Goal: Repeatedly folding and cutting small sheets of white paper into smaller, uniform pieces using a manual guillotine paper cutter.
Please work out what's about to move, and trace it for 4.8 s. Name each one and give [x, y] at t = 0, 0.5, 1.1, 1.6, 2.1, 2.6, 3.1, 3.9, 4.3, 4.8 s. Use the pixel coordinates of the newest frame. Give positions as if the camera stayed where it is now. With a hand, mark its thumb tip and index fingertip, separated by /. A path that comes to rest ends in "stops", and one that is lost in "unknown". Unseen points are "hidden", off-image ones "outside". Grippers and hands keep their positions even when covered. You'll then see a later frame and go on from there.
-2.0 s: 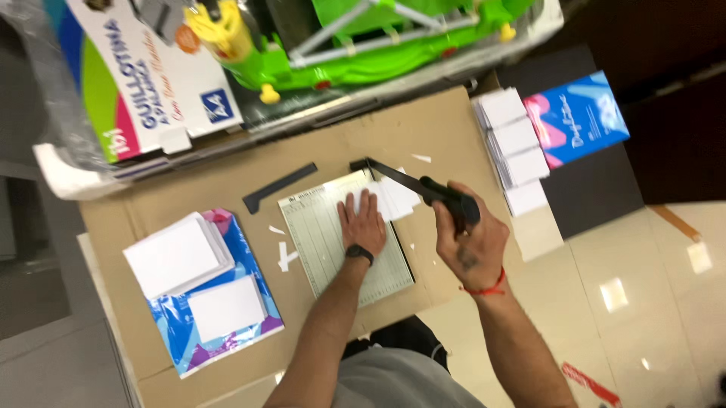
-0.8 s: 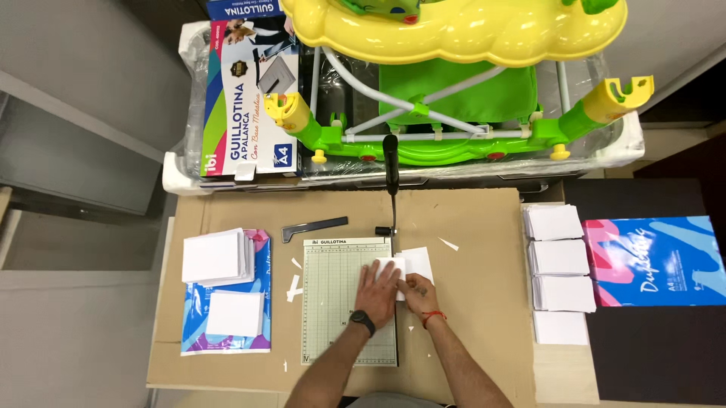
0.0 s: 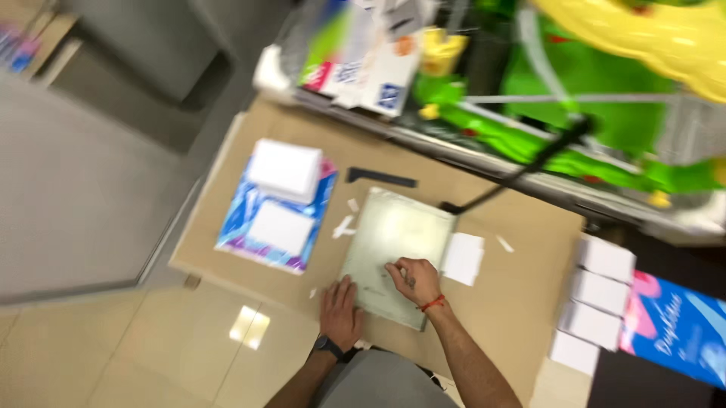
white paper sheet: [280, 228] [280, 228] [276, 224] [273, 223] [271, 223] [270, 223] [268, 221] [266, 228] [358, 246] [384, 276]
left hand: [361, 306]/[356, 282] [283, 310]/[277, 292] [281, 297]/[282, 286] [282, 296]/[283, 287] [270, 280]/[270, 269] [252, 249]/[240, 230] [251, 238]/[241, 226] [248, 243]/[232, 235] [338, 252]/[338, 248] [372, 266]/[380, 264]
right hand: [386, 264]/[395, 276] [279, 259]/[280, 243] [282, 244]/[278, 227] [272, 247]/[270, 226] [268, 240]/[271, 222] [266, 235]/[275, 220] [261, 241]/[273, 220] [278, 221]/[281, 221] [357, 255]/[363, 244] [397, 285]/[398, 277]

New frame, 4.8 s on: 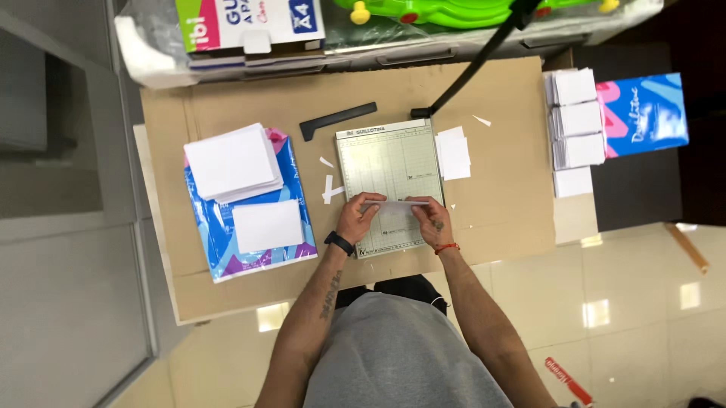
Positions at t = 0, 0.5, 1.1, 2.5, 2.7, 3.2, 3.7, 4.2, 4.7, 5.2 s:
black guillotine cutter lever: [488, 51] [488, 51] [488, 51] [488, 51] [488, 51] [488, 51] [488, 51] [488, 51] [451, 202] [433, 206]
white paper sheet: [394, 204] [398, 197] [407, 206] [437, 156] [437, 153] [439, 153] [437, 155] [444, 145] [436, 151] [426, 155]
left hand: [379, 202]/[386, 195] [386, 197]/[391, 192] [392, 201]/[390, 188] [427, 170]/[428, 150] [429, 167]/[430, 148] [430, 165]/[432, 147] [432, 167]/[433, 148] [436, 160]/[435, 139] [429, 166]/[431, 145] [426, 168]/[427, 147]
right hand: [411, 205]/[408, 198] [413, 199]/[410, 192] [421, 198]/[423, 196] [441, 148]/[444, 151] [443, 146]/[444, 147] [443, 145]/[444, 148] [446, 144]/[452, 154] outside [481, 262]/[485, 248] [449, 251]/[451, 258]

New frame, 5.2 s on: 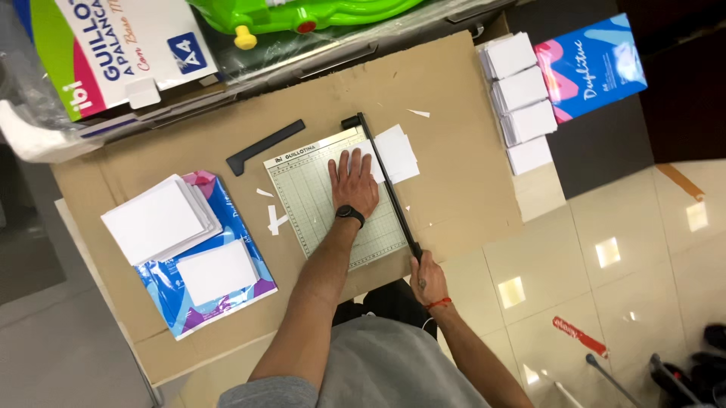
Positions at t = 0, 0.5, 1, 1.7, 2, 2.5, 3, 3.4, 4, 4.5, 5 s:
black guillotine cutter lever: [396, 206] [419, 147] [381, 41] [383, 56] stops
white paper sheet: [369, 162] [369, 162] [369, 162] [372, 173] [388, 161] [393, 155] stops
white paper sheet: [217, 272] [217, 272] [217, 272] [217, 272] [217, 272] [217, 272] [217, 272] [217, 272] [204, 267] [188, 280] [314, 249]
left hand: [371, 176]/[368, 154] [374, 176]/[369, 152] [377, 175]/[372, 153] [385, 178]/[384, 160] [387, 189]/[376, 165] [364, 254]/[353, 237] [297, 306]/[285, 294] [258, 325]/[247, 316] [221, 312]/[208, 306] [234, 302]/[229, 291] [287, 260]/[294, 253]
right hand: [413, 256]/[418, 261] [429, 171]/[459, 148] outside [380, 177]/[381, 173] [397, 165]/[400, 163] [385, 228]/[387, 226] [266, 287]/[257, 275] [232, 298]/[210, 274] [234, 281]/[211, 265] [197, 278]/[199, 277] [334, 245]/[335, 234]

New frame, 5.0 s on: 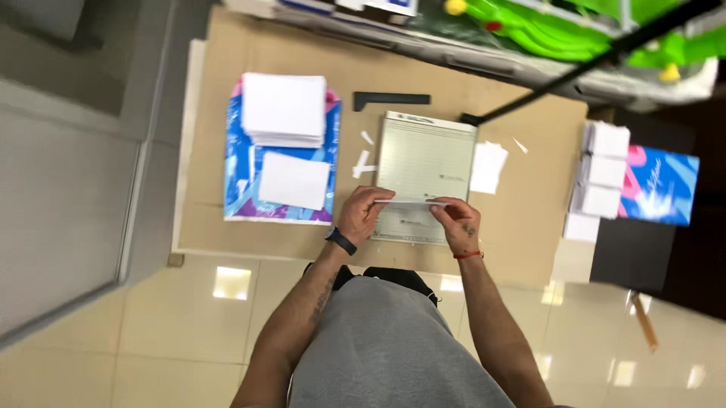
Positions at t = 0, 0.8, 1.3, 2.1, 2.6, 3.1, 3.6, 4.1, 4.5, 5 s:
black guillotine cutter lever: [590, 66] [590, 66] [590, 66] [590, 66] [590, 66] [590, 66] [621, 94] [469, 214] [510, 210] [594, 101]
white paper sheet: [410, 202] [460, 197] [483, 175] [486, 161] [488, 160] [492, 162] [492, 160] [483, 163] stops
left hand: [385, 198]/[394, 195] [442, 191]/[450, 187] [457, 166]/[451, 142] [468, 167]/[472, 154] [469, 167]/[473, 152] [476, 169]/[477, 154] [475, 168]/[479, 151] [464, 177]/[471, 159] [469, 173]/[476, 153] [480, 174]/[483, 156]
right hand: [428, 207]/[435, 198] [471, 202]/[475, 194] [490, 168]/[492, 169] [487, 152]/[489, 151] [489, 152]/[490, 152] [550, 115]/[553, 109] [658, 67]/[681, 58] [459, 270]/[469, 261] [509, 273]/[510, 258] [640, 76]/[643, 93]

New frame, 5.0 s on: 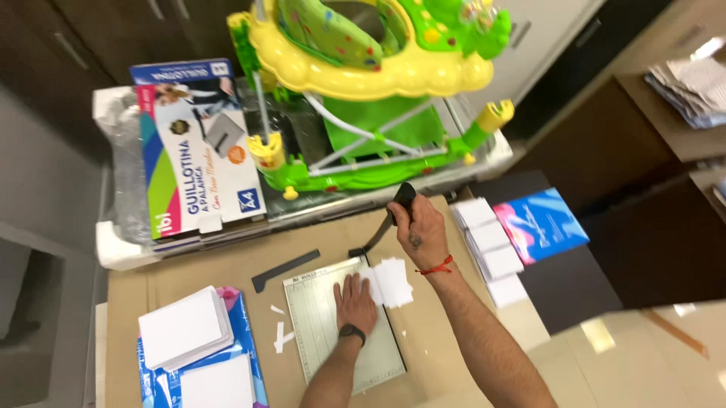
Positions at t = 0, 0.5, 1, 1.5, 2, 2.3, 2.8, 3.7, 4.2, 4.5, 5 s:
black guillotine cutter lever: [387, 222] [383, 207] stops
white paper sheet: [368, 284] [368, 284] [373, 291] [394, 284] [389, 280] stops
white paper sheet: [217, 385] [217, 385] [217, 385] [217, 385] [217, 385] [217, 385] [217, 385] [200, 384] [194, 389] [205, 379] [306, 352]
left hand: [371, 296]/[368, 278] [371, 293]/[366, 279] [380, 298]/[378, 279] [381, 303]/[373, 284] [377, 320]/[371, 298] [342, 398]/[339, 376] outside outside outside outside [283, 365]/[283, 365]
right hand: [389, 204]/[404, 209] [382, 187]/[389, 173] [375, 292]/[378, 291] [406, 277]/[414, 278] [407, 345]/[408, 343] [331, 372]/[334, 373] outside/[222, 388] [221, 400]/[208, 382] outside/[197, 384] [221, 381]/[220, 375] [314, 358]/[315, 351]

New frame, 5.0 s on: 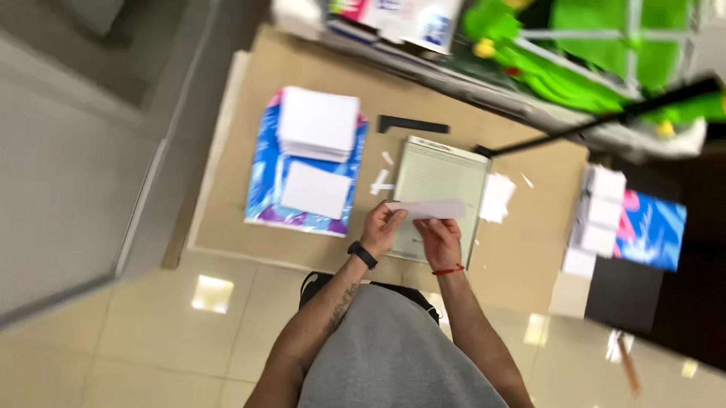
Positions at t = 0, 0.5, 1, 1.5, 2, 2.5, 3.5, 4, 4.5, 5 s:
black guillotine cutter lever: [607, 118] [607, 118] [607, 118] [607, 118] [607, 118] [607, 118] [479, 235] [580, 190] [576, 104] [542, 109]
white paper sheet: [427, 210] [445, 228] [490, 205] [493, 192] [497, 190] [499, 192] [483, 189] stops
left hand: [405, 208]/[404, 208] [431, 224]/[434, 221] [470, 196]/[466, 177] [484, 200]/[488, 186] [486, 200]/[489, 185] [491, 202]/[493, 186] [483, 202]/[488, 187] [486, 201]/[488, 186] [489, 198]/[487, 187] [486, 205]/[488, 193]
right hand: [429, 219]/[434, 214] [458, 235]/[461, 228] [499, 205]/[499, 209] [503, 186]/[502, 190] [509, 184]/[507, 188] [568, 143]/[579, 135] [473, 296]/[477, 287] [612, 205]/[635, 196] [637, 74]/[658, 58] [497, 196]/[493, 193]

